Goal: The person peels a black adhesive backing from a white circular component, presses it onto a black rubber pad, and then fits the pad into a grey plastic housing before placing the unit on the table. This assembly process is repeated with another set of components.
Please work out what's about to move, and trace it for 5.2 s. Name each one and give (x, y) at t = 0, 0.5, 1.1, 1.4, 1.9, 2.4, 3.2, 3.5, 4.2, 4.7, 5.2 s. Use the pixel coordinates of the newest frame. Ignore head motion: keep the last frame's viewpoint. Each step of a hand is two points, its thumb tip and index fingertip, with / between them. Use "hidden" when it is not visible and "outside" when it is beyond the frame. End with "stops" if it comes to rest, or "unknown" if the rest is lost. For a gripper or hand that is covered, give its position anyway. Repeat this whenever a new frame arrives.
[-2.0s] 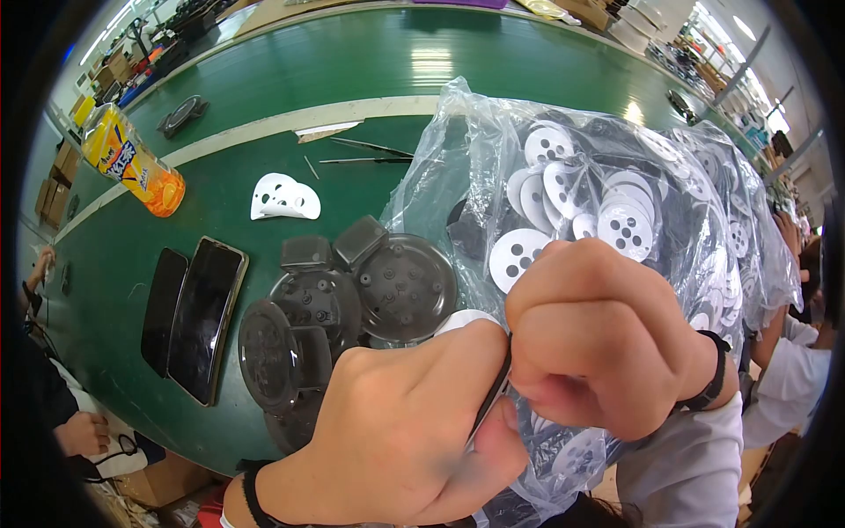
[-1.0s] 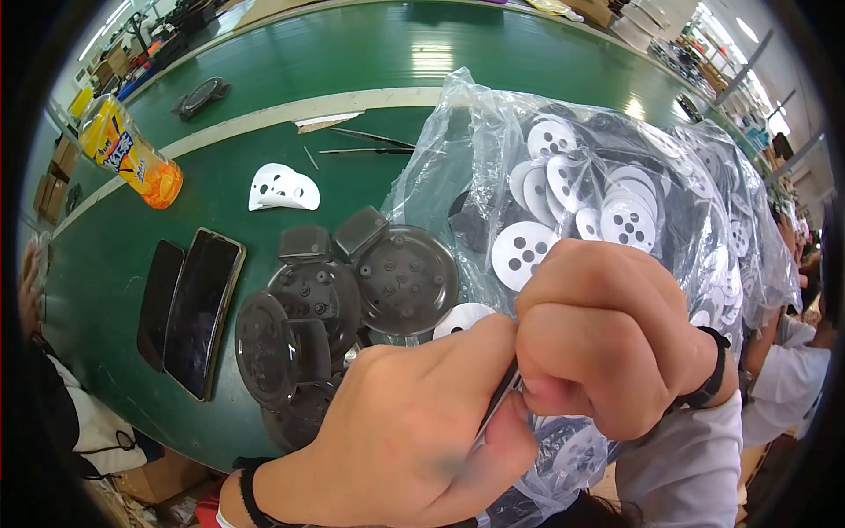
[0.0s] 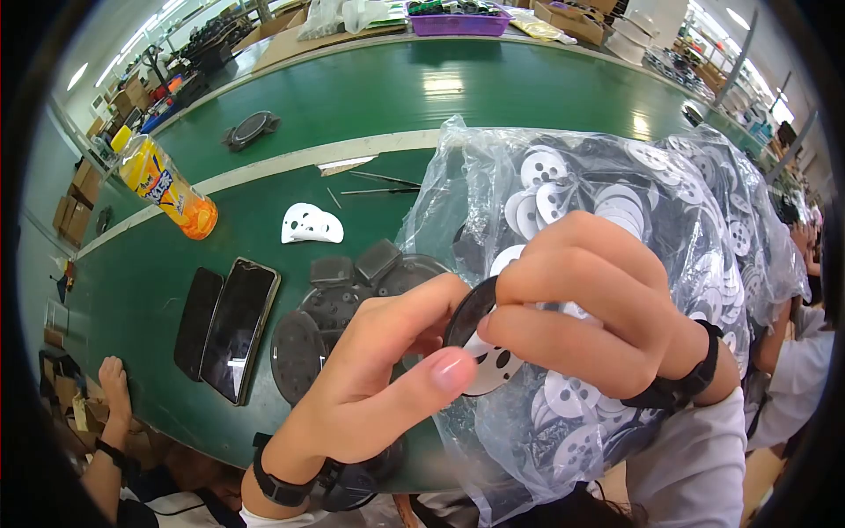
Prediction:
black rubber pad: (471, 317) (361, 243) (238, 196) (284, 152) (350, 129) (585, 238) (617, 218) (687, 260) (622, 324) (603, 354) (626, 337)
white perforated backing paper: (488, 367) (486, 292) (323, 218) (321, 210) (318, 197) stops
grey translucent plastic housing: (298, 354) (298, 354) (298, 354) (298, 354) (302, 367) (305, 379) (252, 315) (452, 205) (537, 268) (582, 333) (598, 327)
left hand: (477, 339)/(456, 344) (295, 202)/(313, 248) (186, 187)/(214, 196) (219, 186)/(272, 165) (311, 278)/(356, 249) (338, 384)/(301, 307) (261, 307)/(227, 249) (383, 194)/(387, 129) (499, 320)/(501, 228) (532, 391)/(463, 295) (554, 408)/(475, 306)
right hand: (512, 335)/(506, 310) (538, 315)/(530, 310) (327, 192)/(330, 183) (308, 282)/(273, 36) (311, 320)/(368, 5) (617, 291)/(573, 166) (642, 237)/(613, 177) (740, 277)/(640, 198) (655, 337)/(642, 283) (602, 386)/(642, 340) (595, 381)/(644, 335)

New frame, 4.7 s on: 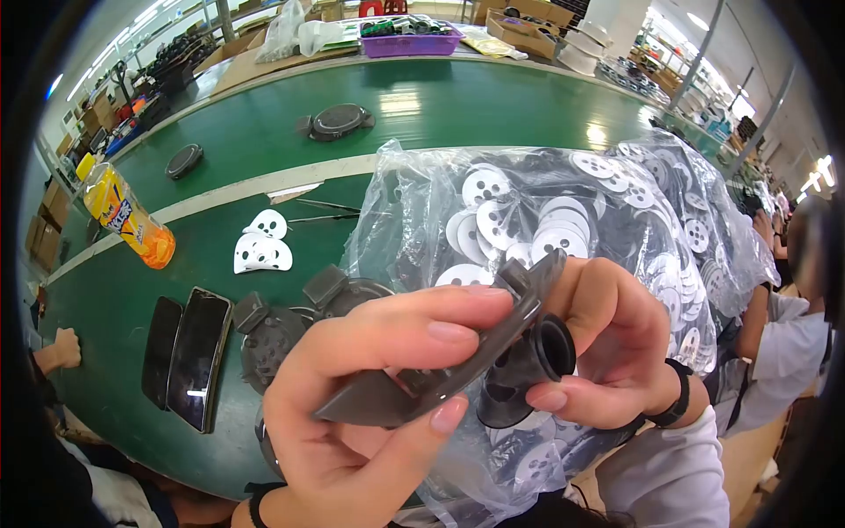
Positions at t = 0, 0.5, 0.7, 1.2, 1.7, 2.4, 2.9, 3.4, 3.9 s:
black rubber pad: (528, 370) (553, 352) (533, 352) (524, 341) (511, 352) (493, 342) (496, 336) (502, 311) (504, 309)
grey translucent plastic housing: (482, 354) (491, 346) (491, 339) (502, 331) (495, 314) (451, 311) (422, 310) (465, 296) (464, 317)
left hand: (444, 409)/(372, 320) (469, 426)/(384, 331) (474, 409)/(384, 321) (448, 402)/(373, 298) (408, 388)/(371, 271) (490, 381)/(375, 276) (469, 368)/(365, 276) (443, 427)/(390, 261) (514, 380)/(397, 249)
right hand: (530, 401)/(569, 354) (525, 397)/(573, 349) (519, 397)/(572, 346) (527, 360)/(572, 313) (541, 365)/(582, 318) (514, 340)/(502, 303) (515, 422)/(514, 318) (532, 333)/(542, 296) (520, 335)/(545, 307)

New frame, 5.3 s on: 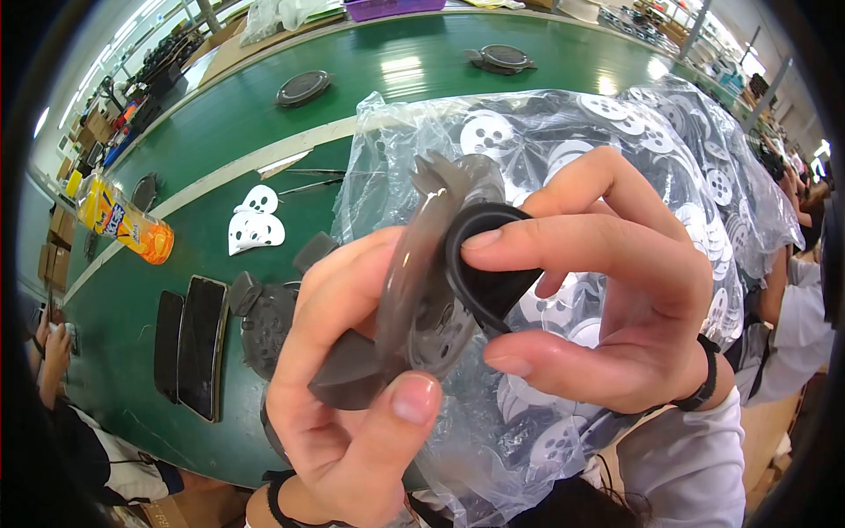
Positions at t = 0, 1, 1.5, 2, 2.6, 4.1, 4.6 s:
black rubber pad: (491, 268) (510, 275) (512, 296) (538, 301) (537, 286) (500, 290) (502, 341)
grey translucent plastic housing: (433, 271) (455, 273) (455, 253) (491, 259) (497, 245) (500, 275) (507, 323)
left hand: (415, 456)/(357, 239) (432, 408)/(363, 228) (451, 370)/(390, 226) (466, 393)/(430, 238) (455, 367)/(397, 220) (414, 338)/(363, 219) (456, 357)/(420, 261)
right hand: (493, 365)/(495, 253) (493, 345)/(496, 241) (534, 272)/(506, 238) (533, 260)/(506, 232) (533, 259)/(510, 229) (509, 310)/(483, 204) (502, 359)/(485, 276)

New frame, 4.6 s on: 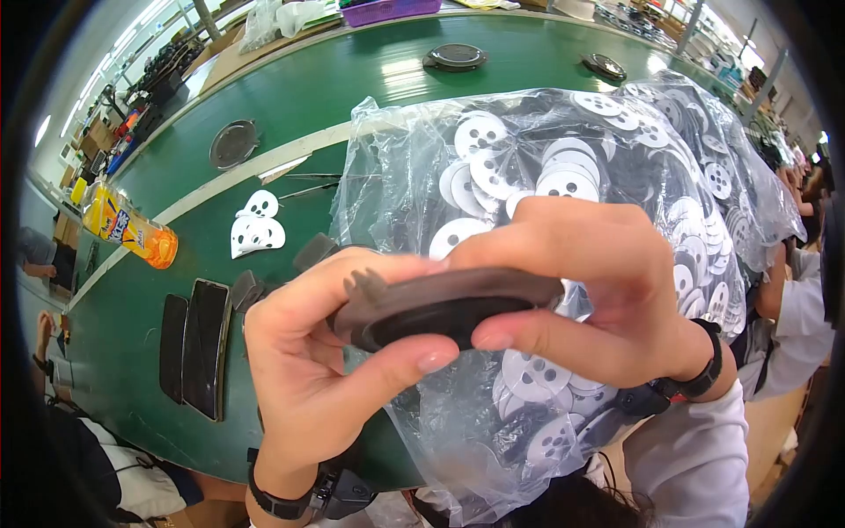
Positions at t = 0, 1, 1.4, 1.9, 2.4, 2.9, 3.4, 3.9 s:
black rubber pad: (446, 321) (383, 305) (322, 128) (406, 65) (372, 85) stops
grey translucent plastic housing: (449, 302) (367, 301) (312, 135) (401, 69) (363, 91) stops
black rubber pad: hidden hidden hidden hidden hidden (406, 336) (340, 223) (408, 309)
white perforated backing paper: hidden (411, 350) (411, 350) (411, 350) (406, 351) (404, 343) (351, 259) hidden
left hand: (437, 349)/(404, 257) (390, 264)/(393, 228) (272, 210)/(275, 184) (163, 217)/(170, 188) (317, 285)/(304, 233) (315, 251)/(303, 225) (358, 312)/(353, 293) (384, 371)/(377, 320)
right hand: (485, 351)/(463, 270) (467, 249)/(433, 209) (375, 99)/(366, 85) (400, 62)/(423, 54) (427, 366)/(410, 332) (428, 334)/(416, 307) (424, 237)/(413, 127) (441, 304)/(409, 284)

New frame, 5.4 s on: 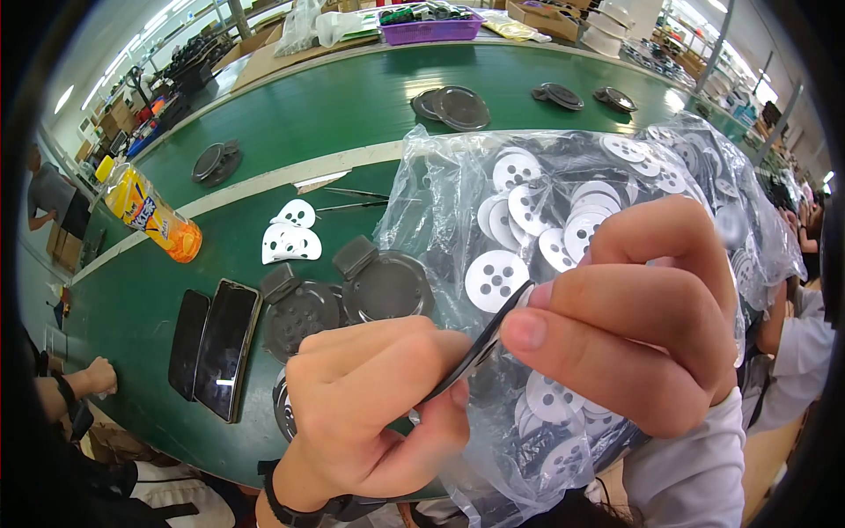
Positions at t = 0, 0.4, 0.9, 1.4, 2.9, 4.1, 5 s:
black rubber pad: (481, 341) (465, 306) (373, 303) (145, 258) (506, 261) (528, 319) (512, 339)
white perforated backing paper: (487, 348) (457, 347) (436, 348) (294, 235) (306, 261) stops
grey translucent plastic housing: (387, 288) (387, 288) (387, 288) (387, 288) (382, 290) (459, 280) (470, 320)
left hand: (441, 382)/(462, 358) (434, 366)/(442, 336) (369, 339)/(380, 278) (105, 268)/(150, 226) (377, 306)/(397, 254) (455, 335)/(423, 263) (431, 386)/(398, 277)
right hand: (532, 322)/(511, 308) (498, 343)/(514, 323) (474, 354)/(475, 346) (312, 206)/(315, 192) (537, 240)/(480, 217) (548, 349)/(563, 288) (534, 360)/(551, 294)

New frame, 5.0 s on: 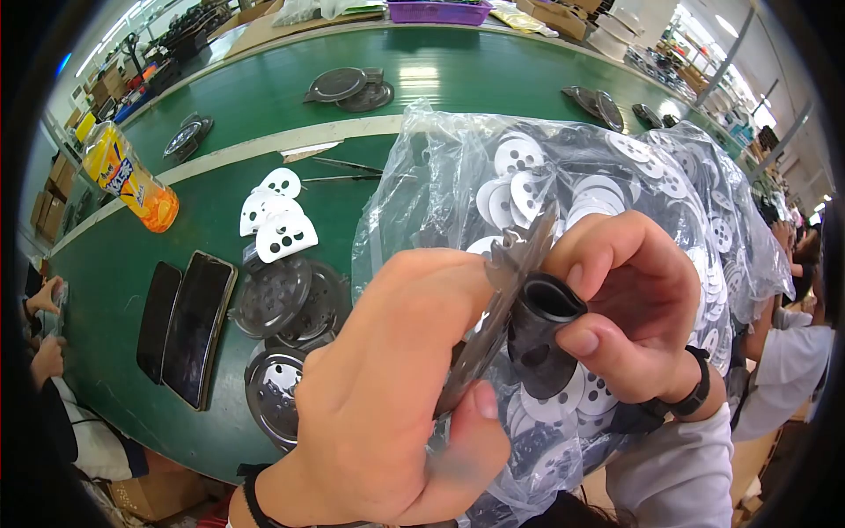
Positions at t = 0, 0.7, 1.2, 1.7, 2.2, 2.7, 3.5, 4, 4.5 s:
black rubber pad: (544, 334) (531, 304) (532, 301) (538, 297) (543, 302) (528, 303) (517, 308) (502, 293) (518, 331)
grey translucent plastic housing: (495, 310) (484, 296) (478, 294) (498, 289) (507, 291) (492, 291) (507, 301) (495, 292) (507, 316)
left hand: (439, 387)/(409, 252) (456, 413)/(371, 239) (450, 433)/(347, 251) (515, 503)/(357, 240) (514, 524)/(367, 235) (533, 379)/(431, 233) (495, 302)/(458, 217) (501, 325)/(459, 233) (524, 388)/(487, 264)
right hand: (572, 360)/(588, 285) (534, 381)/(585, 256) (519, 393)/(569, 232) (508, 391)/(565, 222) (501, 406)/(576, 223) (523, 381)/(568, 228) (585, 263)/(537, 279) (532, 347)/(496, 244) (542, 325)/(541, 304)

